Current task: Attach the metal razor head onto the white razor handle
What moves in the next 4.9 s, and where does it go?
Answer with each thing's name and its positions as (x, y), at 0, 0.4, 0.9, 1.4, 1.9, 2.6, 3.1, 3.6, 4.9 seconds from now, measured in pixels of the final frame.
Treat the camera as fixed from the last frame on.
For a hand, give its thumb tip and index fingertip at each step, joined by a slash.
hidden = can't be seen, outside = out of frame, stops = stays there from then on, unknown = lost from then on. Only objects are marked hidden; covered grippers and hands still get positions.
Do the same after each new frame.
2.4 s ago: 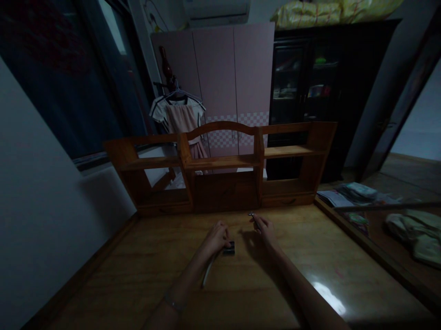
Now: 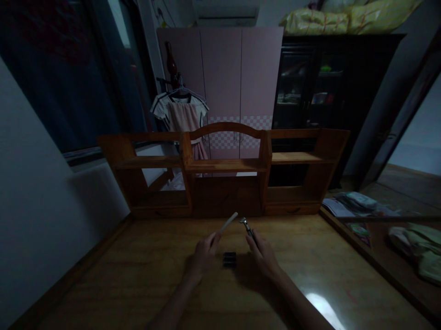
left hand: (220, 236)/(221, 244) (219, 237)/(221, 242) (221, 239)/(222, 245) (223, 240)/(224, 247) (221, 238)/(222, 245) (221, 238)/(223, 245) (223, 239)/(222, 252) (224, 240)/(220, 252) (225, 241)/(218, 253)
right hand: (250, 239)/(246, 236) (252, 239)/(247, 234) (252, 240)/(247, 233) (247, 241)/(245, 240) (247, 241)/(250, 254) stops

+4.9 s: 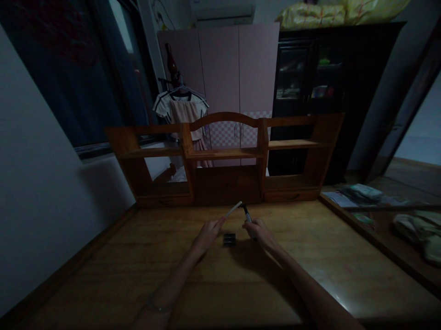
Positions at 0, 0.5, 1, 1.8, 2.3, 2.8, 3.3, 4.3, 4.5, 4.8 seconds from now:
left hand: (224, 219)/(218, 231) (222, 219)/(218, 231) (222, 219)/(218, 230) (221, 217)/(221, 226) stops

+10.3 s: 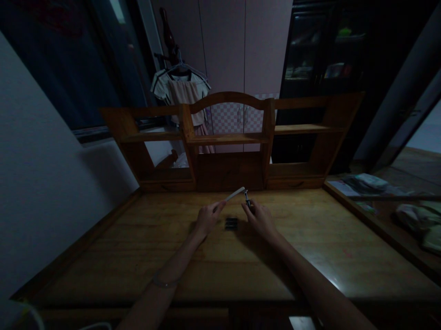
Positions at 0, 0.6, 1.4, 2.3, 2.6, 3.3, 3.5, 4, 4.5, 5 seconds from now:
left hand: (224, 204)/(224, 210) (224, 204)/(225, 210) (222, 202)/(223, 209) (223, 203)/(224, 211) (222, 203)/(223, 210) (222, 203)/(223, 210) (221, 202)/(222, 210) (221, 202)/(219, 214) stops

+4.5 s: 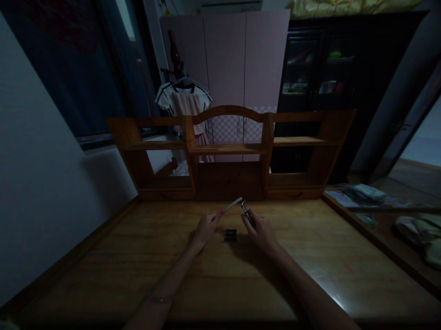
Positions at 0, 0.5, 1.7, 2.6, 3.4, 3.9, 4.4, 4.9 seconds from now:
right hand: (245, 218)/(245, 219) (245, 218)/(245, 219) (246, 217)/(245, 217) (246, 217)/(245, 216) (246, 217)/(245, 215) (248, 216)/(246, 210) stops

